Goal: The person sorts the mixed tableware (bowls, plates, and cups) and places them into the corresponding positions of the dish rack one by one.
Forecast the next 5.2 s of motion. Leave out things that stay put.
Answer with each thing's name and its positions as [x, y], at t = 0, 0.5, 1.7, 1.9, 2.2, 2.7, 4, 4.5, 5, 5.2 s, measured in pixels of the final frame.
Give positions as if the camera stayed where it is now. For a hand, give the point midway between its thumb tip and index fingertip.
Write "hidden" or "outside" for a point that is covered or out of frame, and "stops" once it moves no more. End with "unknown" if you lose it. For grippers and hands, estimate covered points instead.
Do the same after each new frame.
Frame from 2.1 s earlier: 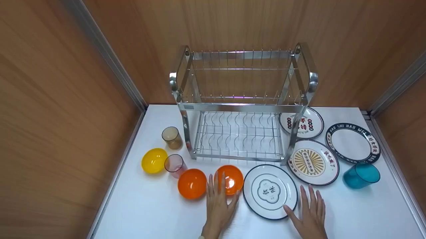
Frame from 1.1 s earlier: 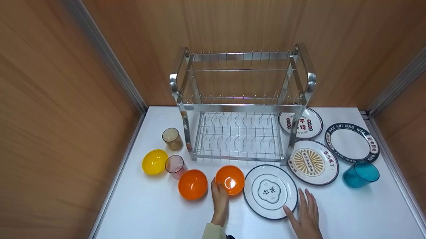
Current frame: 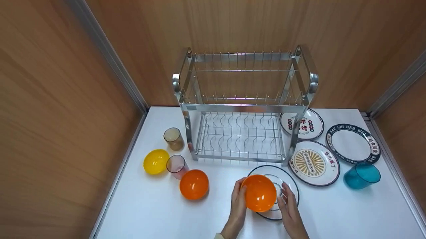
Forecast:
orange bowl: [259, 193] [268, 199] [270, 203] [269, 201] [269, 199] [265, 193] [265, 151] [268, 145] stops
left hand: [243, 180] [253, 183] [259, 188] [260, 188] [260, 187] [257, 185] [202, 184] [183, 187] [179, 190] [180, 189]
right hand: [277, 186] [280, 192] [276, 191] [274, 190] [272, 189] [265, 182] [257, 153] [258, 147] stops

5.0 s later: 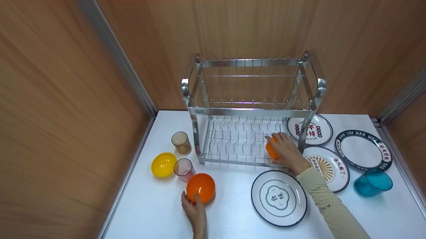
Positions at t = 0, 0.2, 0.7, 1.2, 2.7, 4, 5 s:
orange bowl: [200, 189] [200, 188] [201, 188] [202, 189] [222, 189] [251, 194] [252, 199]
left hand: [186, 193] [186, 193] [187, 190] [186, 190] [207, 180] [244, 183] [248, 190]
right hand: [265, 149] [266, 149] [268, 148] [265, 148] [271, 161] [254, 180] [247, 190]

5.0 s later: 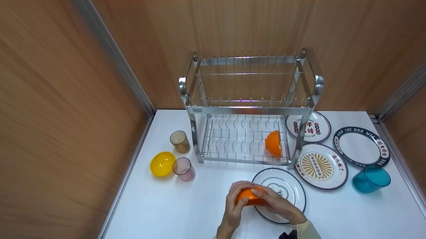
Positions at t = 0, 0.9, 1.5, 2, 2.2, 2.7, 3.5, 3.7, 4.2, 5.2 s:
orange bowl: [251, 197] [253, 185] [259, 174] [260, 167] [260, 165] [260, 160] [261, 151] [262, 150] [261, 147] [264, 144]
left hand: [247, 188] [232, 181] [198, 178] [175, 182] [170, 182] [159, 185] [150, 184] [149, 182] [149, 175] [150, 173]
right hand: [246, 188] [247, 180] [252, 169] [252, 164] [253, 163] [252, 159] [252, 152] [253, 150] [252, 147] [257, 145]

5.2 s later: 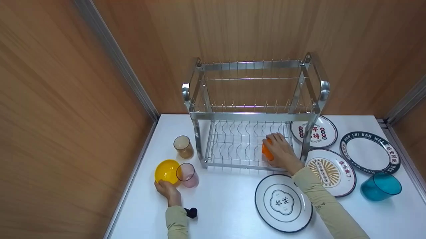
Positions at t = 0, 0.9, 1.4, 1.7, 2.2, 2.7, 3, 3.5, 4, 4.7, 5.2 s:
yellow bowl: [168, 173] [161, 176] [156, 176] [157, 175] [164, 171] [182, 169] [194, 167] [214, 169] [233, 174] [243, 179] [244, 177]
left hand: [154, 179] [148, 179] [143, 179] [143, 177] [150, 173] [167, 165] [181, 163] [202, 164] [224, 168] [238, 176] [241, 173]
right hand: [262, 150] [260, 150] [258, 148] [256, 147] [255, 149] [252, 156] [251, 160] [247, 164] [246, 162] [240, 171] [240, 173]

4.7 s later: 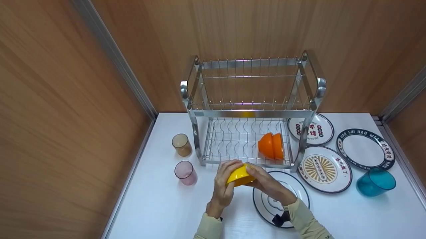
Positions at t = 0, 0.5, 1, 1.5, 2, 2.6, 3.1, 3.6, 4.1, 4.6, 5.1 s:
yellow bowl: [241, 175] [242, 174] [246, 170] [249, 161] [253, 152] [256, 148] stops
left hand: [236, 172] [239, 170] [236, 168] [225, 163] [205, 162] [188, 163] [181, 167] [180, 169] [182, 168] stops
right hand: [238, 168] [238, 170] [239, 166] [242, 158] [245, 151] [247, 147] stops

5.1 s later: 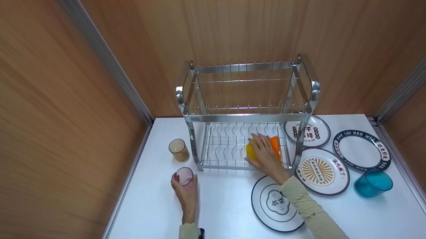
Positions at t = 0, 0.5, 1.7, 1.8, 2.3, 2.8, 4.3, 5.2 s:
translucent pink cup: [185, 177] [196, 178] [237, 177] [239, 177] [249, 173] [252, 172] [267, 130] [268, 123]
left hand: [182, 175] [195, 175] [237, 179] [239, 181] [252, 190] [255, 186] [194, 160] [174, 157]
right hand: [244, 148] [248, 160] [242, 173] [242, 172] [246, 166] [248, 164] [262, 127] [264, 117]

